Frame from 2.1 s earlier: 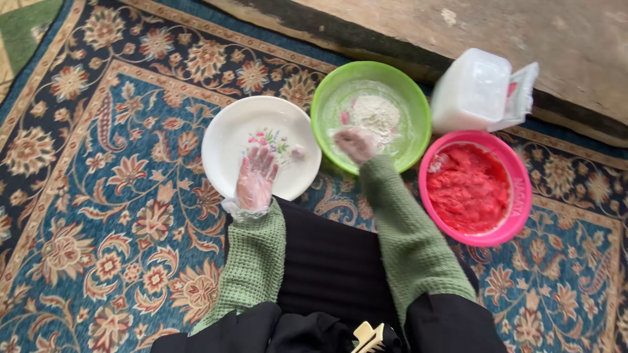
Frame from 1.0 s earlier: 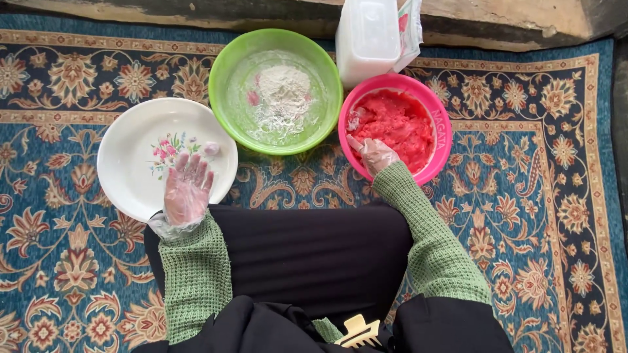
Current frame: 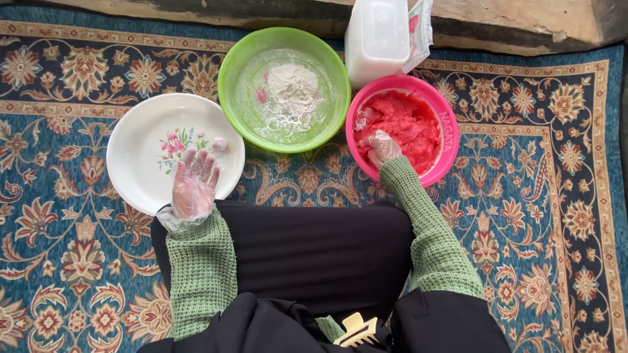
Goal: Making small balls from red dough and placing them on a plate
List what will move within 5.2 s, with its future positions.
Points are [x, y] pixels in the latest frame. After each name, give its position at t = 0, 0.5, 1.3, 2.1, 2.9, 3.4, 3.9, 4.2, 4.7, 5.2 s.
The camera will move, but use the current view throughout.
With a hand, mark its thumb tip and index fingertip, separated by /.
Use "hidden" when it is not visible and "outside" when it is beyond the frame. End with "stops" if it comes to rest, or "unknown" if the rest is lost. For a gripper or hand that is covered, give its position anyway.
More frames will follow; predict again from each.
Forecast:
left hand: [180, 161]/[193, 150] [190, 155]/[203, 144] [353, 147]/[348, 140] [347, 150]/[349, 154] [350, 149]/[349, 151] [351, 151]/[348, 151] [399, 161]/[397, 165] [395, 166]/[394, 170] [351, 155]/[349, 155] [360, 156]/[356, 160]
right hand: [367, 150]/[358, 140] [378, 140]/[376, 133] [356, 146]/[364, 137] [355, 147]/[360, 136] [368, 155]/[368, 140] [401, 110]/[395, 99] [437, 110]/[424, 91] [418, 106]/[412, 91] [367, 153]/[359, 134] [366, 152]/[366, 146]

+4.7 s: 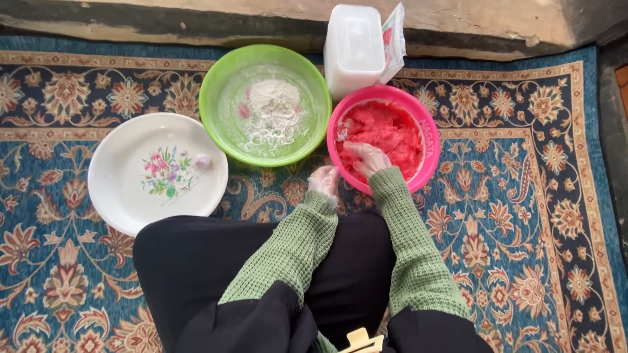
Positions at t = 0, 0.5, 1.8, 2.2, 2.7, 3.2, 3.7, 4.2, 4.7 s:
right hand: [352, 163]/[343, 145] [352, 162]/[353, 156] [352, 161]/[352, 158] [359, 161]/[360, 148] [353, 154]/[347, 151] [359, 168]/[353, 162] [371, 154]/[369, 145] [376, 139]/[380, 127] [358, 162]/[356, 158]

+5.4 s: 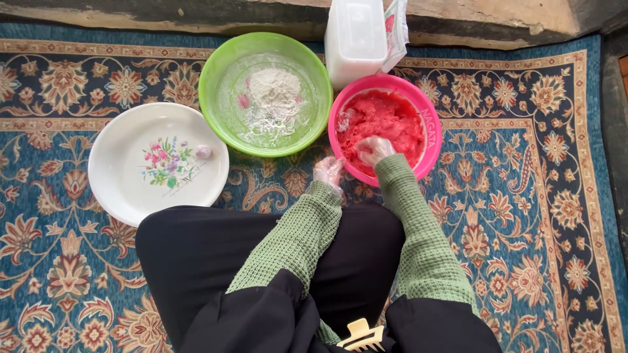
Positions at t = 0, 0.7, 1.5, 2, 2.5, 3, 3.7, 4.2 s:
small piece of red dough: hidden [359, 141] [348, 140] [300, 153] [278, 156] [284, 150] [275, 152] [281, 151]
left hand: [349, 156]/[346, 160] [348, 136]/[353, 129] [357, 139]/[356, 136] [292, 151]/[298, 155] [275, 153]/[276, 153] [270, 151]/[275, 152] [275, 155]/[272, 150] [274, 150]/[271, 145]
right hand: [360, 155]/[356, 148] [380, 120]/[358, 116] [348, 136]/[350, 129] [296, 153]/[293, 148] [271, 160]/[275, 152] [288, 147]/[291, 141] [267, 163]/[271, 149] [281, 150]/[283, 143]

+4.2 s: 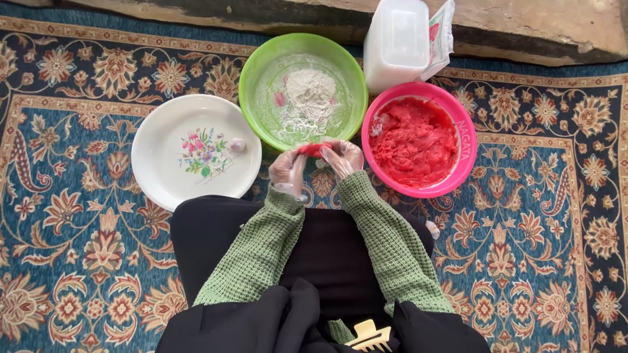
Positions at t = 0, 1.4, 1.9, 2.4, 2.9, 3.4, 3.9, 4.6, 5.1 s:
small piece of red dough: [314, 149] [317, 152] [297, 157] [305, 150] [309, 155] [302, 148] [302, 155] [303, 154] [298, 149]
left hand: [307, 147]/[304, 143] [310, 152]/[309, 152] [301, 153]/[300, 154] [310, 155]/[306, 150] [305, 150]/[303, 151] [300, 145]/[306, 156] [310, 156]/[306, 147] [299, 144]/[303, 146] [310, 149]/[304, 138]
right hand: [315, 148]/[318, 141] [316, 150]/[314, 141] [301, 159]/[297, 150] [303, 156]/[305, 140] [311, 154]/[309, 149] [301, 157]/[302, 154] [308, 148]/[304, 139] [306, 152]/[302, 146] [307, 153]/[306, 150]

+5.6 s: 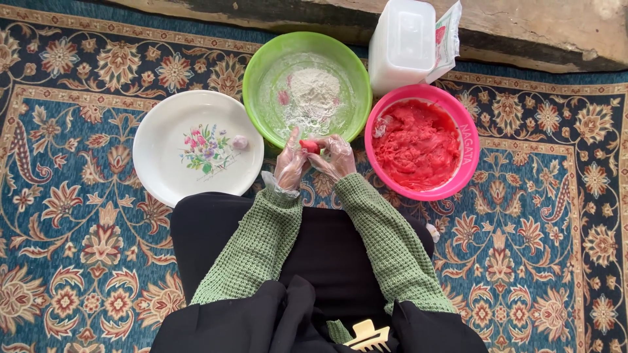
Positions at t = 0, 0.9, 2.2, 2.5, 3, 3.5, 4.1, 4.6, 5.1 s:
small piece of red dough: [309, 146] [311, 141] [318, 146] [322, 143] [306, 144] [298, 148] [305, 146] [313, 149] [312, 147]
left hand: [307, 147]/[298, 127] [319, 150]/[310, 136] [302, 144]/[299, 147] [316, 151]/[315, 151] [302, 145]/[299, 138] [300, 144]/[294, 144] [312, 133]/[302, 122] [305, 144]/[303, 145] [291, 141]/[292, 149]
right hand: [308, 154]/[313, 140] [317, 140]/[315, 131] [330, 136]/[328, 140] [317, 140]/[325, 139] [322, 141]/[318, 139] [305, 151]/[303, 141] [298, 153]/[302, 138] [318, 144]/[318, 143] [332, 137]/[333, 140]

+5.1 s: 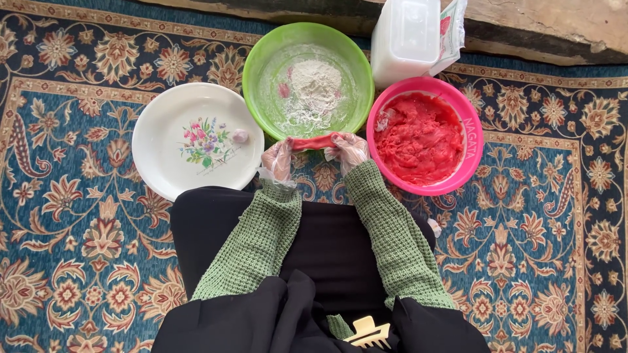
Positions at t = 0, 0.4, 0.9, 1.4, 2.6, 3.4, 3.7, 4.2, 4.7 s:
small piece of red dough: [312, 142] [314, 139] [295, 138] [313, 143] [294, 141] [309, 143] [314, 143] [306, 136] [298, 139]
left hand: [291, 136]/[292, 144] [301, 140]/[305, 148] [296, 136]/[292, 132] [318, 145]/[313, 139] [301, 141]/[298, 137] [310, 142]/[306, 143] [302, 141]/[300, 146] [306, 144]/[306, 141] [299, 139]/[297, 133]
right hand: [332, 132]/[333, 135] [312, 138]/[315, 134] [313, 151]/[297, 136] [306, 142]/[310, 132] [312, 154]/[296, 138] [311, 147]/[313, 139] [321, 139]/[322, 136] [315, 141]/[304, 137] [321, 134]/[324, 126]

